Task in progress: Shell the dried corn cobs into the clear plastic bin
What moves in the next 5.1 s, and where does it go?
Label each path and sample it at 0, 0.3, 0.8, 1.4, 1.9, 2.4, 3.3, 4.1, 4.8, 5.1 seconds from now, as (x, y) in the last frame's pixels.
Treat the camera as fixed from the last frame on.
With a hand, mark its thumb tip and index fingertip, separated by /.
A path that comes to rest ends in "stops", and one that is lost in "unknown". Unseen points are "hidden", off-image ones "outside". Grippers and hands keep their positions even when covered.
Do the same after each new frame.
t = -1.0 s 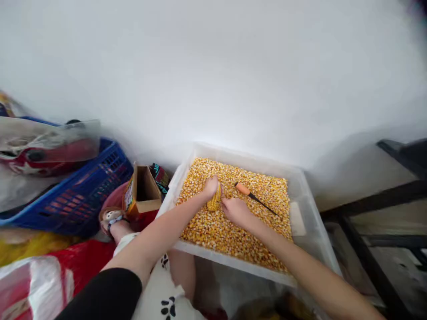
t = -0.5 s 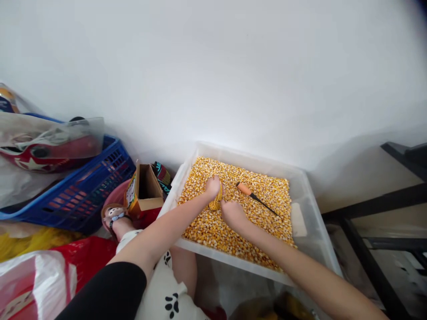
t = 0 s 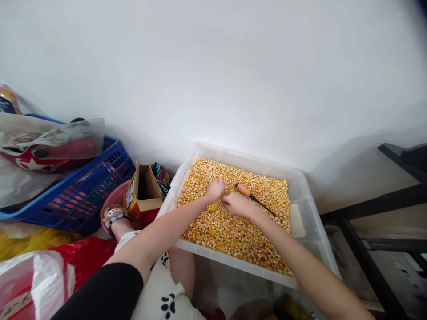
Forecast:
dried yellow corn cob: (215, 202) (215, 196) (217, 180) (231, 188) (219, 187) (218, 190) (217, 196) (216, 198) (219, 203) (217, 194)
small thin metal pick: (221, 202) (221, 202) (235, 190) (253, 174) (232, 185) (228, 187) hidden hidden hidden (229, 196)
left hand: (222, 178)/(225, 189) (221, 176)/(223, 183) (212, 162)/(215, 169) (239, 180)/(240, 186) (227, 171)/(227, 176) (225, 178)/(227, 181) (224, 181)/(224, 187) (224, 182)/(224, 187) (234, 193)/(230, 197) (227, 182)/(227, 188)
right hand: (225, 204)/(225, 207) (223, 205)/(224, 208) (234, 183)/(232, 194) (243, 175)/(246, 179) (235, 187)/(235, 193) (231, 190)/(232, 194) (232, 200)/(231, 202) (232, 202)/(228, 200) (232, 203)/(231, 205) (232, 197)/(235, 203)

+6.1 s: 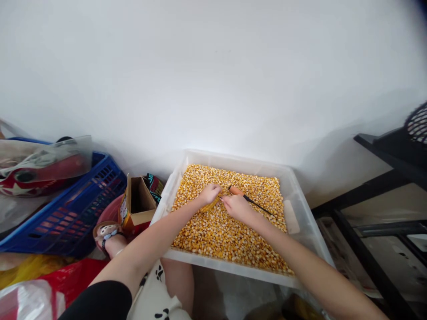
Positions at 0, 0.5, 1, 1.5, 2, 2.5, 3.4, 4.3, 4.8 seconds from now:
small thin metal pick: (221, 198) (224, 199) (221, 197) (221, 198) (221, 197) (222, 188) (223, 194) hidden hidden
right hand: (224, 201)/(225, 204) (227, 201)/(232, 207) (223, 198)/(226, 203) (224, 201)/(225, 207) (223, 199)/(227, 204) (226, 191)/(226, 197) (226, 197)/(229, 202) (223, 199)/(224, 202) (227, 202)/(231, 207)

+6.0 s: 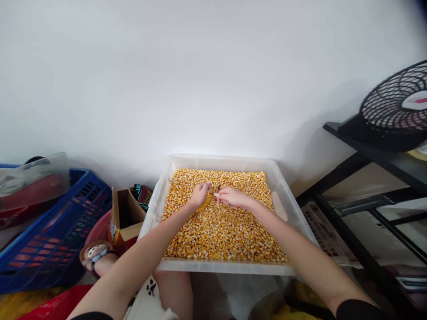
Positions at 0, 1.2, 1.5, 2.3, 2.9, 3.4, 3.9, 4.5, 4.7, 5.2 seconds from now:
dried yellow corn cob: (204, 203) (204, 203) (203, 203) (202, 207) (204, 213) (201, 203) (201, 204) (204, 206) (207, 211) (201, 202)
left hand: (209, 182)/(213, 193) (210, 182)/(214, 193) (209, 182)/(214, 194) (210, 187)/(211, 197) (219, 195)/(215, 206) (208, 182)/(212, 194) (210, 182)/(213, 195) (213, 187)/(214, 199) (218, 195)/(216, 207) (208, 180)/(213, 193)
right hand: (215, 195)/(219, 204) (214, 196)/(219, 206) (214, 196)/(218, 205) (215, 201)/(218, 205) (219, 206)/(224, 211) (218, 198)/(222, 202) (216, 200)/(219, 203) (216, 203)/(219, 206) (220, 208)/(223, 213) (221, 200)/(226, 205)

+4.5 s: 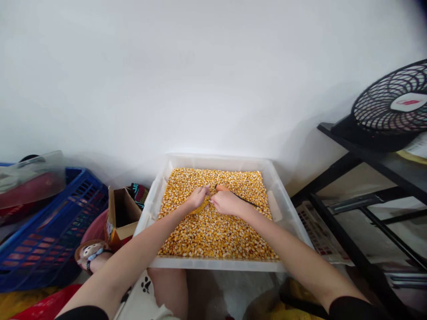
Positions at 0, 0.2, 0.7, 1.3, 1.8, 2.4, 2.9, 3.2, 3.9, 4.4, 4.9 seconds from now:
dried yellow corn cob: (200, 205) (203, 209) (197, 201) (196, 193) (198, 196) (198, 200) (198, 201) (198, 201) (201, 211) (196, 200) (197, 200)
small thin metal pick: (211, 198) (212, 198) (214, 198) (206, 190) (207, 192) (207, 196) (209, 196) (208, 197) stops
left hand: (209, 186)/(211, 198) (214, 194)/(212, 206) (204, 180)/(209, 192) (202, 173)/(207, 187) (205, 177)/(208, 190) (209, 182)/(208, 196) (209, 184)/(209, 196) (210, 184)/(209, 197) (215, 194)/(209, 205) (201, 177)/(209, 190) (199, 178)/(205, 190)
right hand: (212, 202)/(215, 205) (215, 207)/(219, 212) (217, 199)/(222, 204) (211, 193)/(213, 199) (211, 193)/(214, 199) (211, 197)/(214, 202) (212, 198)/(217, 204) (211, 199)/(215, 202) (213, 217)/(215, 219) (209, 197)/(213, 202) (209, 197)/(211, 200)

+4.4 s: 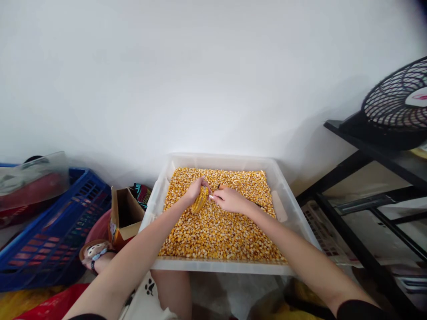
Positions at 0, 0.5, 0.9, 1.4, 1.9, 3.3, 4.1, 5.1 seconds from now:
small thin metal pick: (209, 196) (209, 194) (209, 196) (208, 198) (207, 200) hidden (211, 185) hidden
left hand: (204, 177)/(213, 190) (202, 178)/(209, 190) (201, 179)/(208, 190) (206, 184)/(211, 195) (200, 180)/(204, 188) (196, 179)/(201, 188) (200, 181)/(204, 189) (209, 184)/(211, 195)
right hand: (213, 197)/(216, 202) (212, 197)/(215, 200) (213, 198)/(217, 202) (213, 203)/(216, 206) (209, 202)/(213, 206) (211, 207)/(215, 209) (213, 189)/(216, 192) (214, 203)/(218, 206)

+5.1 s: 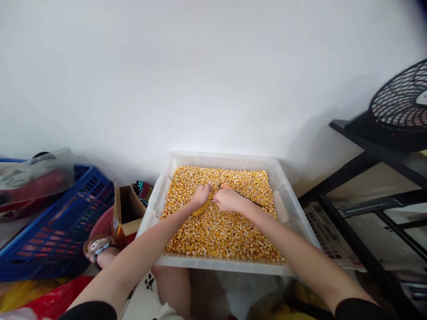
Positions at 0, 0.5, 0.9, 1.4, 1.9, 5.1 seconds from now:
dried yellow corn cob: (203, 204) (205, 207) (201, 203) (203, 205) (207, 211) (202, 195)
left hand: (209, 183)/(212, 194) (216, 189)/(216, 201) (208, 182)/(212, 194) (212, 186)/(214, 197) (219, 196)/(217, 207) (196, 169)/(204, 176)
right hand: (215, 202)/(219, 205) (216, 210)/(220, 214) (215, 198)/(219, 202) (215, 202)/(220, 206) (219, 210)/(226, 213) (198, 185)/(196, 188)

